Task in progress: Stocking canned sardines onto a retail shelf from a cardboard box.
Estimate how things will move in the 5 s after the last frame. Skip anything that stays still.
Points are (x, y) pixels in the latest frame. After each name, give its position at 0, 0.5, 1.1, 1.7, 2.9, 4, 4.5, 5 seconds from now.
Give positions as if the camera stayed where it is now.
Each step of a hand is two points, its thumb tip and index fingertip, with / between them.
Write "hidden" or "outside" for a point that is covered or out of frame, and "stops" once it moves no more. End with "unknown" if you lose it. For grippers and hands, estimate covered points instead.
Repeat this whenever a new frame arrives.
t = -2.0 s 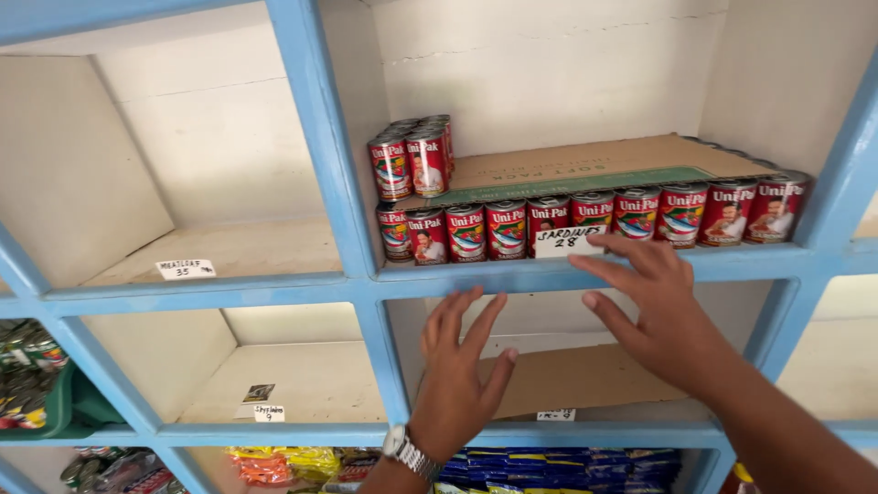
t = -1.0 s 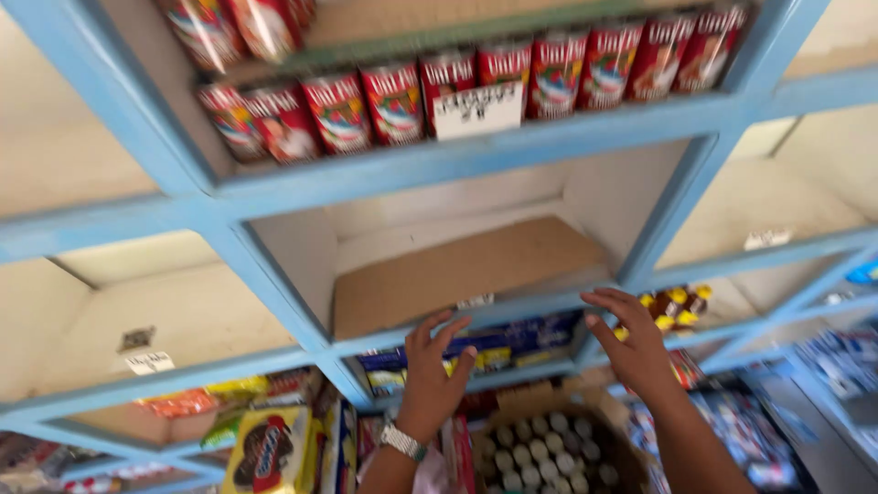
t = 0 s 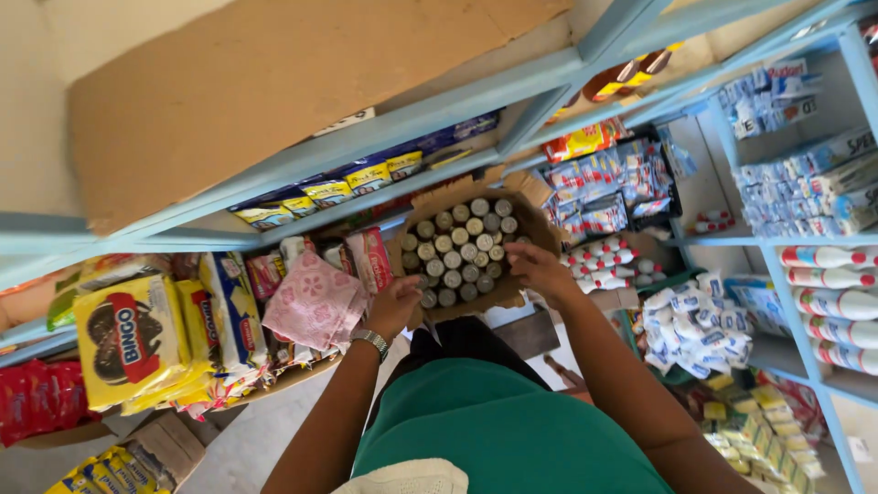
red Uni-Pak sardine can: hidden hidden hidden (488, 259) (490, 265) (460, 307) (442, 318) (376, 300)
left hand: (418, 293)/(417, 279) (466, 305)/(464, 296) (480, 291)/(478, 283) (487, 277)/(479, 250) (484, 272)/(478, 265) (452, 325)/(444, 302) (436, 356)/(423, 325) (375, 356)/(348, 307)
right hand: (513, 263)/(506, 249) (510, 261)/(508, 255) (503, 255)/(500, 252) (485, 261)/(490, 245) (500, 259)/(508, 250) (471, 317)/(466, 299) (460, 338)/(456, 312) (417, 330)/(403, 286)

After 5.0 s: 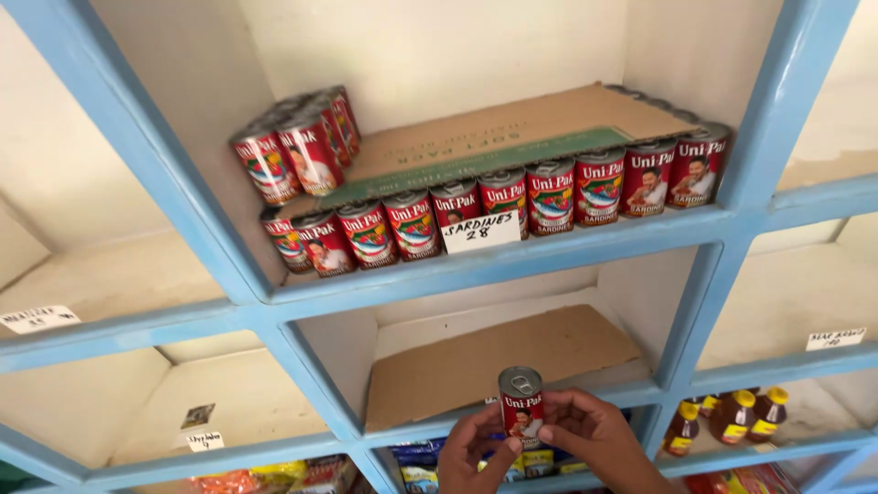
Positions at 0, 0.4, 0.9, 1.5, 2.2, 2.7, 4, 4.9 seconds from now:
red Uni-Pak sardine can: (521, 405) (466, 328) (424, 245) (372, 130) (364, 133) (363, 120) (376, 102) (374, 110)
left hand: (516, 444)/(503, 407) (464, 368)/(445, 324) (421, 291)/(399, 244) (372, 162)/(350, 131) (377, 170)/(373, 163) (390, 162)/(378, 150) (429, 150)/(394, 121) (459, 263)/(466, 220)
right hand: (547, 433)/(539, 402) (499, 354)/(490, 316) (459, 272)/(451, 235) (393, 150)/(392, 127) (414, 155)/(384, 141) (414, 151)/(384, 141) (385, 89)/(405, 120) (464, 162)/(450, 141)

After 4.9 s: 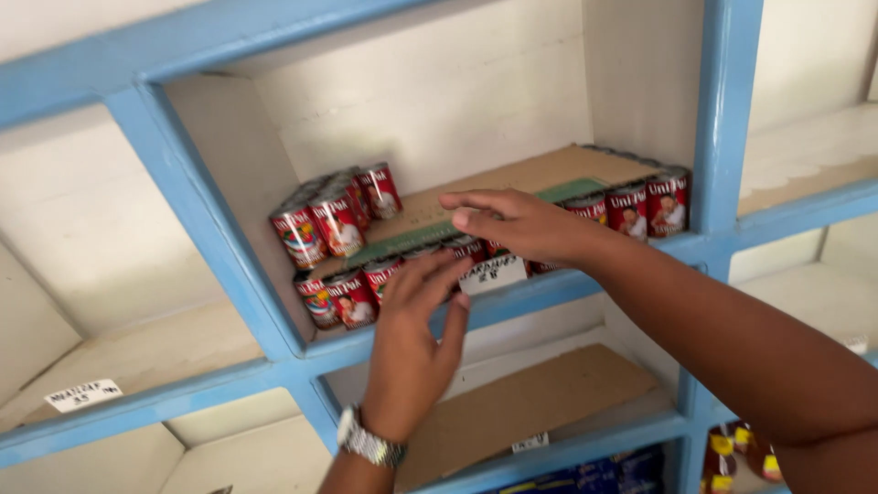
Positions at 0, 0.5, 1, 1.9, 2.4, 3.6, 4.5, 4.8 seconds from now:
left hand: (464, 299)/(465, 263) outside outside outside outside outside outside outside
right hand: (457, 220)/(442, 205) (565, 475)/(542, 459) outside outside outside outside outside outside

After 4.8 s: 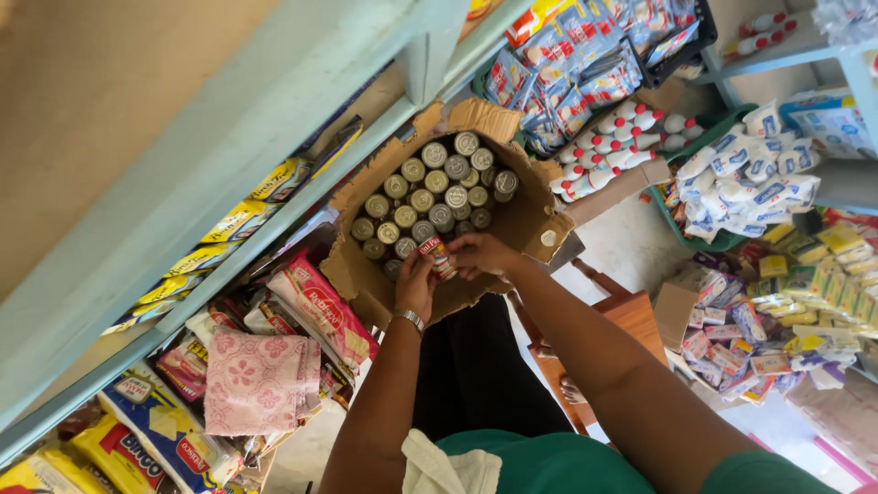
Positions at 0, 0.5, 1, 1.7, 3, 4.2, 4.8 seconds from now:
red Uni-Pak sardine can: (436, 257) (422, 287) (412, 340) (376, 428) outside hidden hidden
left hand: (429, 260)/(418, 248) (431, 307)/(404, 277) (422, 369)/(392, 331) (397, 474)/(343, 412) outside unknown
right hand: (451, 261)/(448, 252) (438, 286)/(434, 277) (431, 342)/(425, 330) (408, 438)/(399, 404) outside unknown

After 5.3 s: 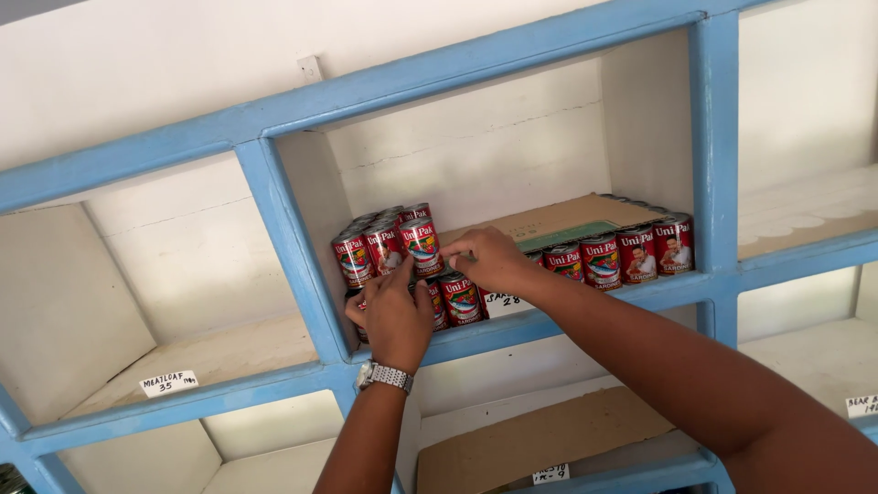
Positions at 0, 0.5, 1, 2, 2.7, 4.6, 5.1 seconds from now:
red Uni-Pak sardine can: (421, 247) (421, 242) (420, 234) (423, 226) (422, 223) hidden hidden
left hand: (422, 286)/(411, 261) (426, 277)/(419, 262) (422, 264)/(417, 268) (425, 268)/(415, 265) (421, 256)/(415, 255) unknown
right hand: (452, 264)/(444, 256) (457, 261)/(437, 254) (470, 260)/(434, 246) (466, 254)/(435, 238) (462, 250)/(437, 232) outside outside

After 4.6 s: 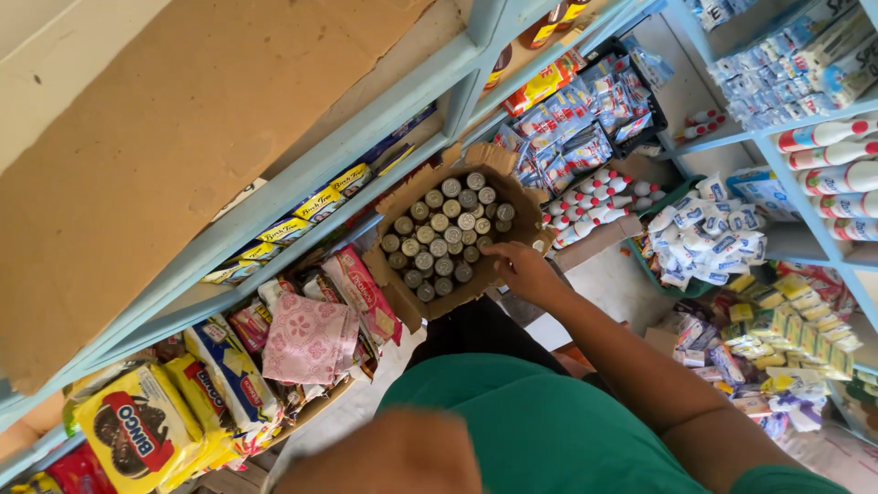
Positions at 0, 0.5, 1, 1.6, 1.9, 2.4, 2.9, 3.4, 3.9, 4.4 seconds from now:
red Uni-Pak sardine can: hidden hidden hidden hidden hidden (478, 254) (476, 257) (453, 245) (440, 261) (437, 288)
right hand: (498, 265)/(486, 250) (498, 236)/(493, 227) (493, 235)/(486, 229) (478, 236)/(476, 228) (480, 238)/(476, 219) (473, 245)/(473, 231) (476, 247)/(478, 240) (469, 244)/(471, 238) (455, 263)/(452, 262) (451, 293)/(447, 284)

